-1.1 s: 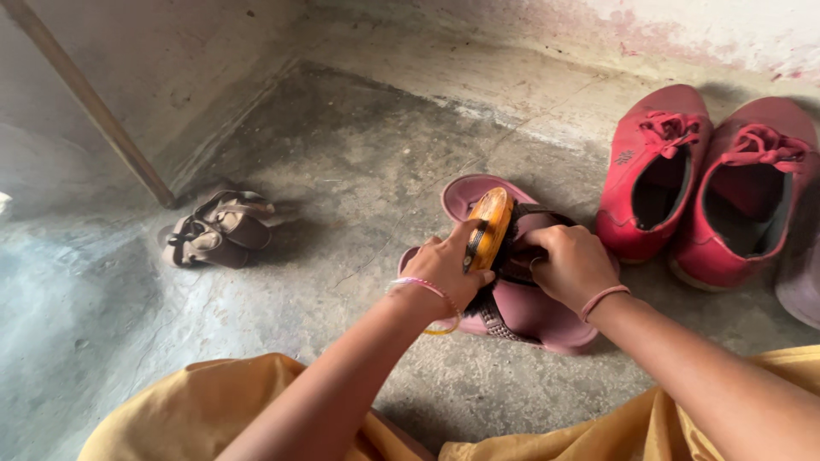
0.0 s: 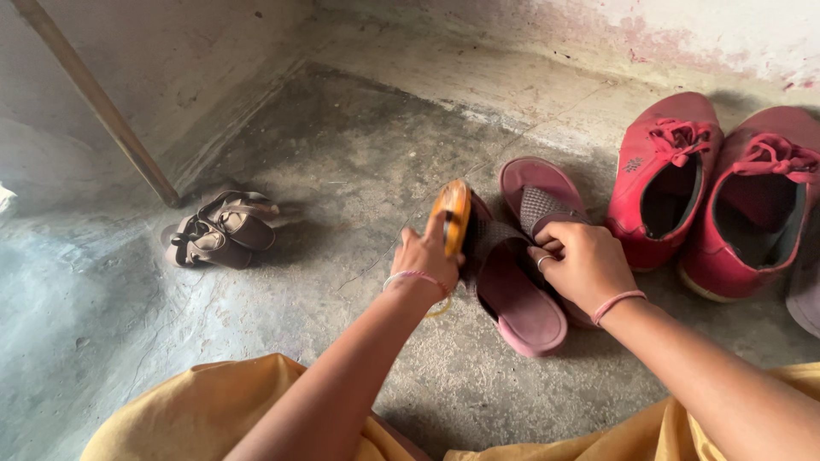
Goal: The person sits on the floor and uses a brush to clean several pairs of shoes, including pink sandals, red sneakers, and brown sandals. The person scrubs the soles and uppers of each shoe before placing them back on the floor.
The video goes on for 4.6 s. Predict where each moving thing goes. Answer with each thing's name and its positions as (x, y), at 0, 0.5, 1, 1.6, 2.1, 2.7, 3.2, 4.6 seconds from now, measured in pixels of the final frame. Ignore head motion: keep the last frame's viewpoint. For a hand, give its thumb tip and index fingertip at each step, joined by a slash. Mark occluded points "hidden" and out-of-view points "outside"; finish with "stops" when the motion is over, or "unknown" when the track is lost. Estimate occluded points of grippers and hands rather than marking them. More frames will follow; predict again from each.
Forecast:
orange shoe brush: (451, 219) (494, 216) (485, 223) (459, 223) (446, 221) (425, 208) (408, 199) (406, 222)
pink sandal with dark straps: (509, 280) (500, 244) (489, 225) (492, 235) (480, 241) (486, 209) (502, 202) (503, 198)
pink sandal with dark straps: (551, 230) (557, 222) (557, 237) (557, 244) (548, 256) (505, 266) (503, 269) (516, 270)
left hand: (462, 258)/(449, 213) (497, 268)/(472, 200) (464, 277)/(473, 207) (449, 270)/(434, 211) (439, 257)/(421, 203) (426, 235)/(395, 189) (411, 218)/(379, 182) (423, 264)/(383, 217)
right hand: (532, 251)/(539, 241) (534, 230)/(549, 217) (536, 229)/(535, 215) (553, 245)/(519, 241) (538, 248)/(487, 222) (514, 243)/(498, 219) (506, 250)/(482, 213) (506, 247)/(491, 210)

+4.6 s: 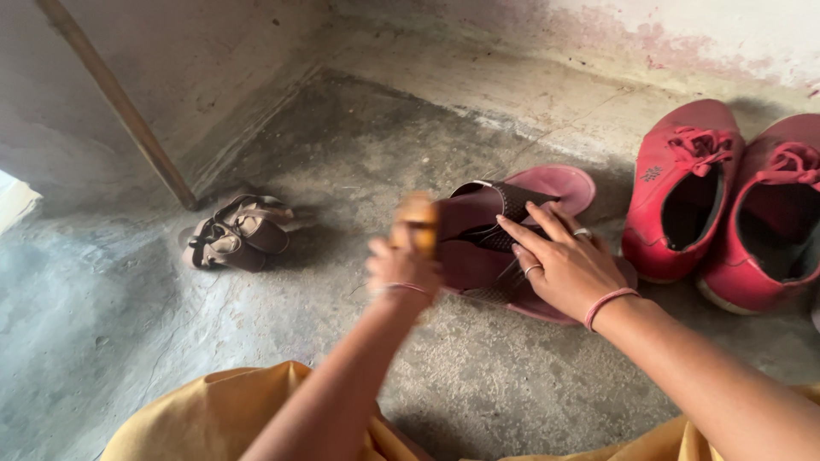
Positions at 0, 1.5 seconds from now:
orange shoe brush: (418, 228) (366, 266)
pink sandal with dark straps: (515, 205) (476, 170)
pink sandal with dark straps: (528, 278) (539, 186)
left hand: (433, 269)/(394, 222) (496, 169)/(488, 165)
right hand: (518, 254)/(503, 217) (653, 208)/(695, 138)

